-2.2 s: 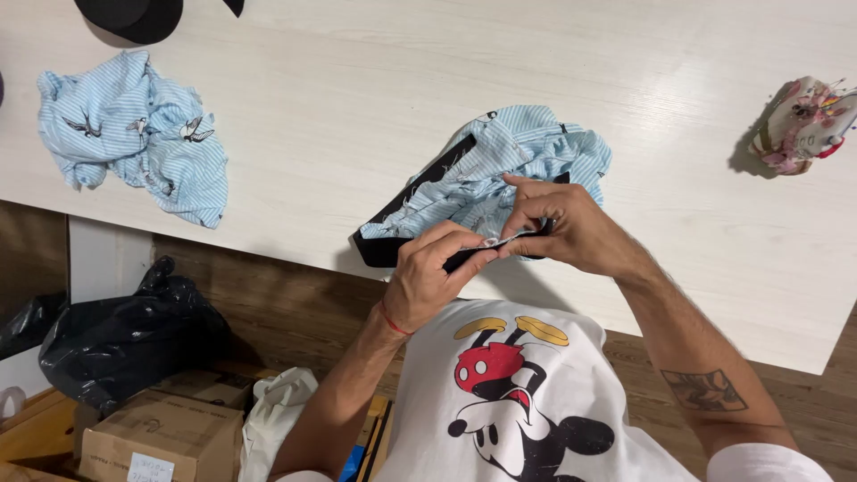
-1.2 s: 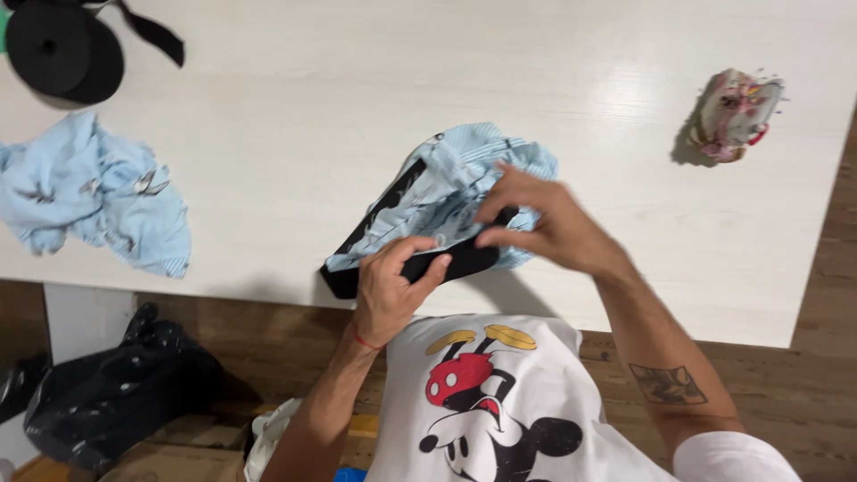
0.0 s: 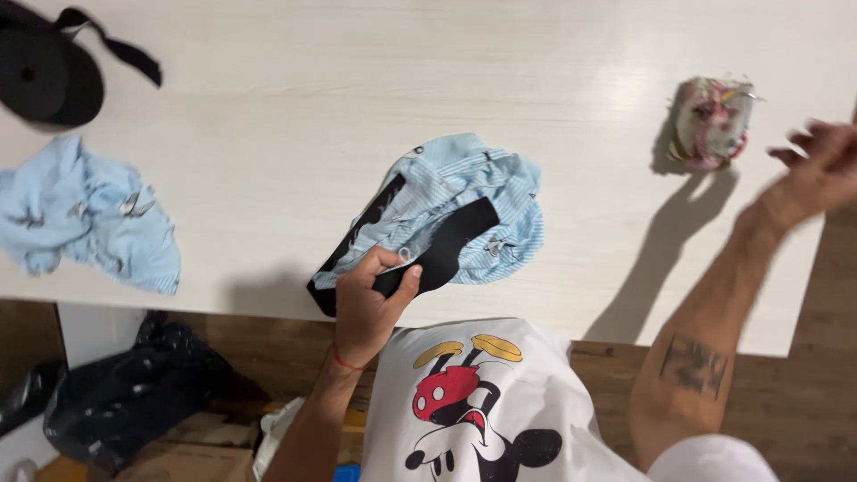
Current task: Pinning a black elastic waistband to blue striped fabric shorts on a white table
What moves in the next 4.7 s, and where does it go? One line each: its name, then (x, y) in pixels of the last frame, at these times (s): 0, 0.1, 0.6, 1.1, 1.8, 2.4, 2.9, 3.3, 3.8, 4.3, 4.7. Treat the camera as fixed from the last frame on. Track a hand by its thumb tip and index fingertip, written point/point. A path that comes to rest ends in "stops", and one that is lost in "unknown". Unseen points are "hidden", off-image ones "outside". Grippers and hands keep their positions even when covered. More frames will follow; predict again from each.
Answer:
blue striped shorts with black elastic waistband: (439, 214) (435, 216) (424, 213) (417, 219) (422, 218) (425, 215) (420, 217) (419, 211) (416, 228) (424, 223) (432, 220)
left hand: (416, 268)/(404, 273) (414, 266)/(402, 273) (406, 270)/(395, 270) (403, 270)/(394, 272) (406, 272)/(398, 268) (410, 280)/(413, 269) (402, 280)/(414, 269) (419, 297)/(420, 293) (400, 302)/(404, 318) (401, 301)/(401, 279) (376, 299)/(372, 280)
right hand: (843, 126)/(823, 130) (834, 136)/(801, 145) (426, 285)/(425, 282) (420, 280)/(419, 279) (423, 270)/(424, 268) (427, 273)/(428, 276) (428, 297)/(426, 226) (429, 322)/(405, 288) (429, 301)/(423, 300) (458, 285)/(461, 272) (529, 243)/(520, 234)

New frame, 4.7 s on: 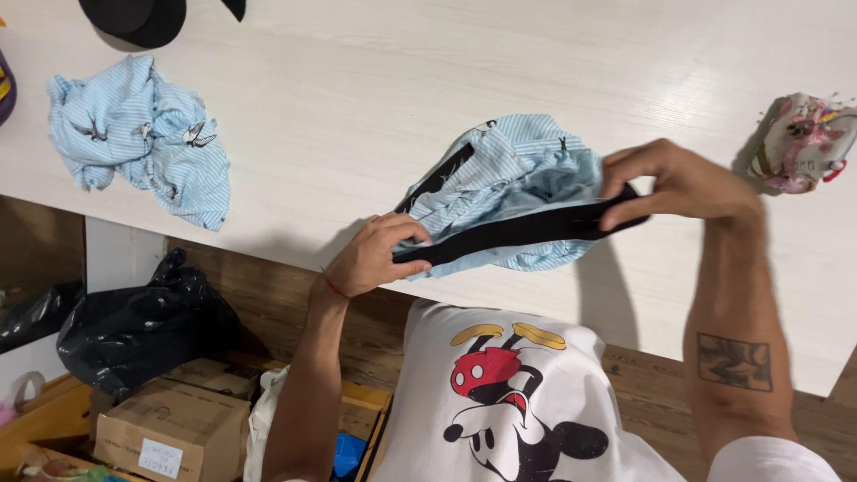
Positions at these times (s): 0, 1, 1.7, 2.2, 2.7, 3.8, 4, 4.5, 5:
blue striped shorts with black elastic waistband: (506, 194) (539, 208) (621, 249) (603, 212) (563, 215) (580, 204) stops
left hand: (430, 266)/(428, 247) (471, 300)/(491, 255) (507, 234)/(508, 206) (421, 178)/(419, 171) (462, 166)/(451, 145) (542, 245)/(535, 239) (548, 248)/(539, 246) (551, 250)/(548, 245) (555, 248)/(559, 243)
right hand: (610, 231)/(601, 222) (574, 326)/(565, 312) outside outside (728, 240)/(699, 182) (576, 253)/(588, 243) (569, 252)/(584, 244) (559, 251)/(567, 246) (560, 252)/(566, 241)

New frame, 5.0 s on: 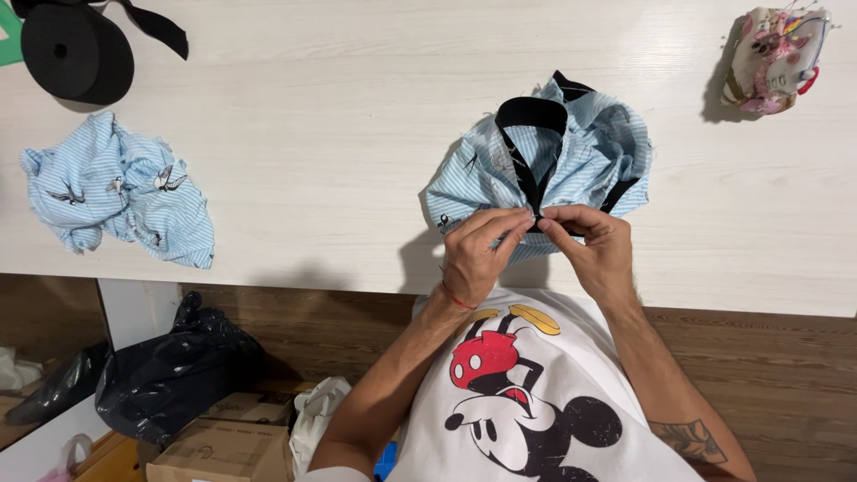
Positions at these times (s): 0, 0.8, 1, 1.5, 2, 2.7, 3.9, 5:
blue striped shorts with black elastic waistband: (542, 165) (562, 168) (545, 169) (549, 169) (562, 182) (561, 196) (576, 160) (567, 178)
left hand: (529, 219)/(532, 213) (516, 139)/(541, 145) (486, 133)/(510, 119) (483, 154)/(491, 122) (553, 165)/(581, 127) (584, 188)/(648, 118) (585, 213)/(572, 193) (448, 185)/(447, 174)
right hand: (539, 223)/(543, 210) (544, 233)/(554, 225) (574, 241)/(578, 233) (626, 231)/(632, 225) (623, 190)/(640, 135) (592, 175)/(590, 158) (663, 189)/(660, 190) (534, 240)/(538, 233)

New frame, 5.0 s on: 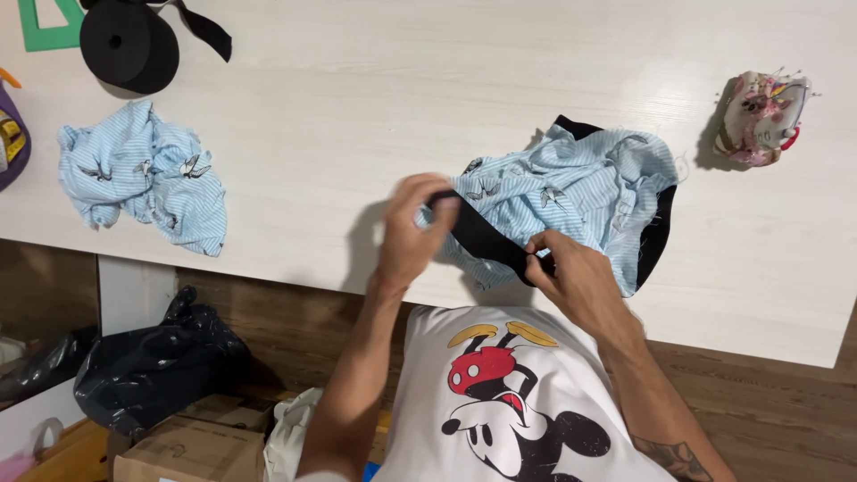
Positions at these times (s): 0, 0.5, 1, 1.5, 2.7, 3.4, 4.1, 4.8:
blue striped shorts with black elastic waistband: (562, 204) (578, 198) (565, 187) (558, 187) (553, 195) (559, 186) (564, 192) (561, 193)
pink and white pincushion: (762, 119) (762, 119) (762, 119) (762, 119) (762, 119) (762, 119) (762, 119) (739, 114)
left hand: (452, 199)/(453, 188) (537, 188)/(534, 190) (521, 252)/(526, 232) (510, 263)/(527, 221) (505, 258)/(505, 241) (513, 257)/(507, 243) (516, 258)/(501, 260) (513, 264)/(500, 265)
right hand: (527, 258)/(532, 253) (532, 247)/(539, 236) (528, 236)/(533, 232) (521, 243)/(519, 237) (513, 263)/(520, 261) (523, 254)/(526, 238) (801, 99)/(806, 89) (790, 80)/(793, 81)

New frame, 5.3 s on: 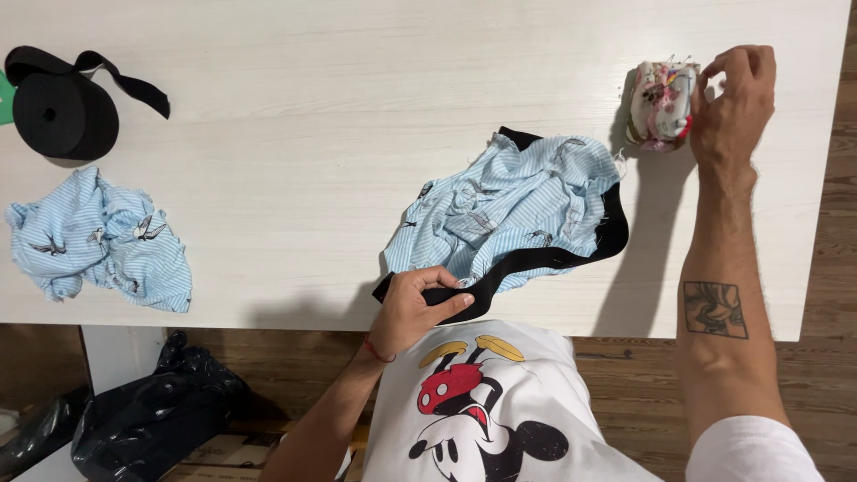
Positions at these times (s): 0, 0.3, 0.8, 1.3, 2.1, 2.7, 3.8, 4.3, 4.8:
pink and white pincushion: (663, 104) (656, 109) (643, 113) stops
sewing pin: hidden hidden hidden (471, 285) (451, 288) (448, 287) (452, 289) stops
left hand: (472, 296)/(461, 297) (473, 296)/(461, 296) (471, 295)/(459, 295) (444, 278)/(434, 279) (435, 280)/(425, 277) (434, 280)/(427, 280) (442, 281)/(432, 283) (445, 286)/(438, 279) (447, 295)/(446, 282)
right hand: (711, 69)/(716, 67) (696, 66)/(702, 71) (729, 63)/(729, 51) (476, 289)/(478, 286) (456, 292)/(460, 293) (454, 294)/(458, 294) (457, 295)/(461, 296) (461, 283)/(465, 282) (461, 290)/(462, 286)

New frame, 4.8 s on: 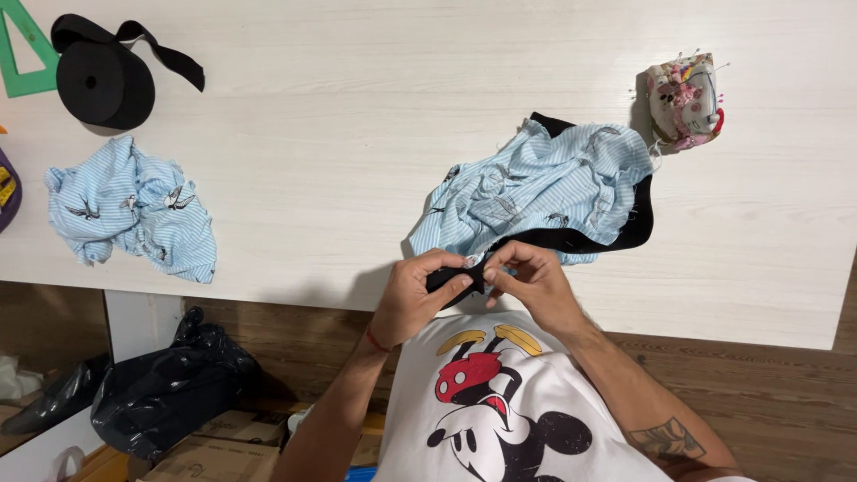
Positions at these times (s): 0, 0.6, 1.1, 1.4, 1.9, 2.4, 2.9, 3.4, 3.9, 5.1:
blue striped shorts with black elastic waistband: (536, 195) (532, 199) (532, 199) (532, 199) (529, 201) (536, 202) (529, 207) (524, 200) (513, 198) (526, 344)
sewing pin: (479, 274) (480, 270) (468, 276) (460, 276) hidden hidden hidden hidden hidden hidden
left hand: (470, 277)/(469, 264) (462, 277)/(466, 256) (467, 289)/(468, 256) (471, 283)/(472, 255) (453, 300)/(456, 269) (448, 273)/(451, 255) (443, 233)/(439, 213) (445, 246)/(453, 221) (457, 259)/(455, 244) (341, 447)/(332, 392)
right hand: (484, 273)/(484, 270) (488, 272)/(489, 263) (479, 277)/(486, 272) (478, 283)/(483, 267) (498, 287)/(502, 282) (583, 261)/(581, 257) (602, 243)/(604, 234) (474, 250)/(473, 208) (466, 273)/(491, 265) (788, 329)/(812, 238)

